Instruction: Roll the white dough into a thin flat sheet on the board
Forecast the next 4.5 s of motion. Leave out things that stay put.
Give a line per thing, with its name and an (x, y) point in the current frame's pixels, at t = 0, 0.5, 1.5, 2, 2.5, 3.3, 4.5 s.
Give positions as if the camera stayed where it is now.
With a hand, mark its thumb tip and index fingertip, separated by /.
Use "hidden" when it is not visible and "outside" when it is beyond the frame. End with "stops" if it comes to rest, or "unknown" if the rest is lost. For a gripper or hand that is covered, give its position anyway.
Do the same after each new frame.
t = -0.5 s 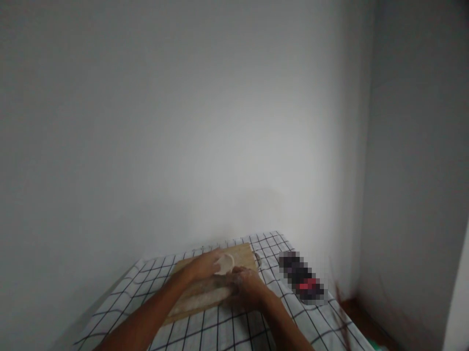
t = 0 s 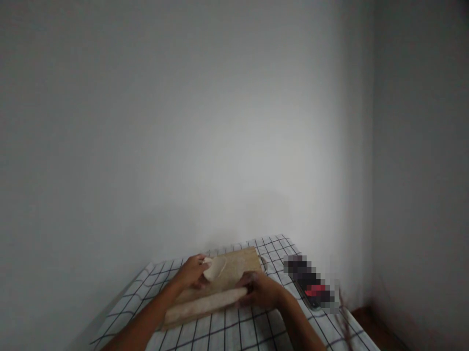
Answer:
white dough: (213, 269) (218, 282) (227, 280) (221, 268) (220, 271) (227, 272) (224, 273)
wooden rolling pin: (209, 303) (249, 238) (249, 244) (249, 243) (252, 240) (249, 244) (226, 282)
left hand: (217, 262)/(213, 261) (218, 258)/(227, 248) (228, 271)/(230, 273) (227, 250)/(221, 259) (218, 243)/(220, 250) (220, 273)/(226, 265) (211, 271)/(215, 269)
right hand: (238, 307)/(236, 299) (251, 257)/(250, 257) (250, 258)/(251, 258) (250, 257)/(251, 258) (253, 254)/(254, 258) (253, 255)/(254, 265) (239, 259)/(240, 262)

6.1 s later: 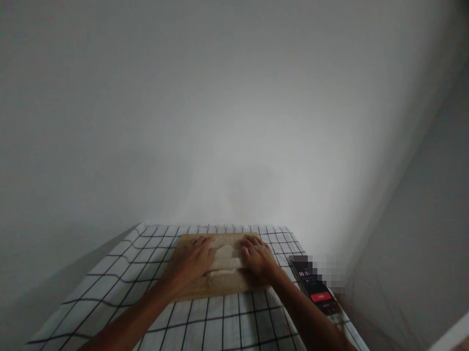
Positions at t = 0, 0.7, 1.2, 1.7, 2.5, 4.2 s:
wooden rolling pin: (226, 264) (223, 269) (222, 258) (222, 270) (215, 280) (222, 270)
left hand: (211, 250)/(215, 242) (212, 258)/(215, 252) (211, 244)/(211, 249) (209, 261)/(215, 256) (229, 240)/(225, 238) (220, 242)/(218, 242)
right hand: (244, 247)/(240, 244) (242, 250)/(238, 251) (240, 237)/(238, 238) (243, 256)/(240, 259) (249, 258)/(248, 271) (245, 260)/(240, 254)

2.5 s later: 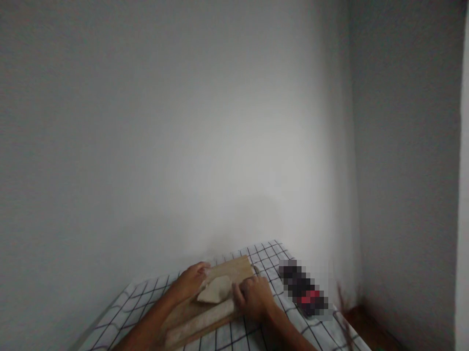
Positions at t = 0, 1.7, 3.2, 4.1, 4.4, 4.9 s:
wooden rolling pin: (207, 318) (216, 305) (222, 296) (220, 301) (221, 298) (220, 296)
left hand: (214, 272)/(214, 272) (209, 277)/(209, 277) (216, 261)/(214, 274) (209, 277)/(211, 278) (210, 271)/(210, 279) (210, 266)/(209, 277)
right hand: (236, 283)/(241, 297) (236, 287)/(232, 283) (237, 279)/(238, 282) stops

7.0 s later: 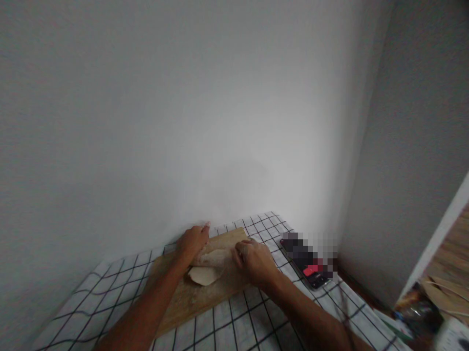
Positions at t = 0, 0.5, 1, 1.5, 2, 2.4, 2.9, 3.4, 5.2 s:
wooden rolling pin: (216, 259) (216, 265) (211, 277) (211, 279) (215, 261) (218, 253) (218, 256) (214, 264) (212, 268)
left hand: (210, 224)/(206, 243) (206, 237)/(204, 243) (187, 255)/(190, 249) (191, 270)/(196, 254) (204, 229)/(205, 242) (214, 222)/(211, 235) (211, 233)/(212, 239) unknown
right hand: (235, 249)/(238, 258) (233, 251)/(237, 258) (231, 258)/(236, 264) (230, 258)/(235, 263) (233, 254)/(237, 261) (240, 247)/(240, 253) (237, 248)/(239, 255) (234, 253)/(237, 259) (232, 244)/(230, 243)

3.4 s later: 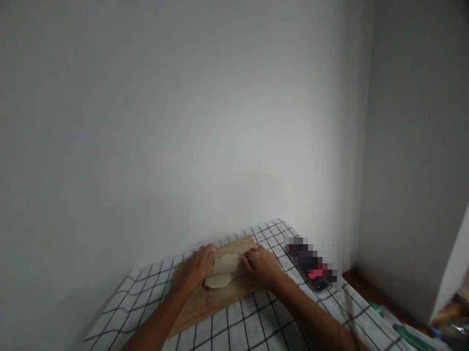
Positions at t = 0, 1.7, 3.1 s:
right hand: (243, 257)/(246, 263) (242, 249)/(240, 249) (242, 241)/(243, 246)

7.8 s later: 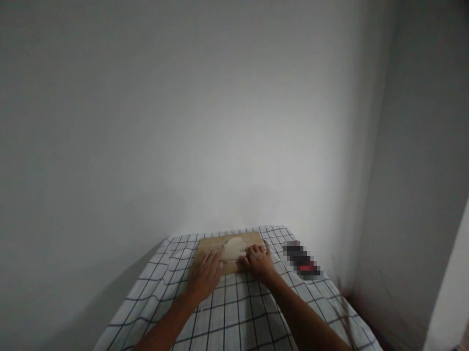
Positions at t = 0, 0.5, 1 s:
wooden rolling pin: (232, 256) (230, 255) (231, 245)
left hand: (221, 265)/(225, 253) (218, 256)/(224, 249) (222, 241)/(224, 241)
right hand: (243, 258)/(247, 255) (239, 251)/(243, 244) (240, 235)/(243, 239)

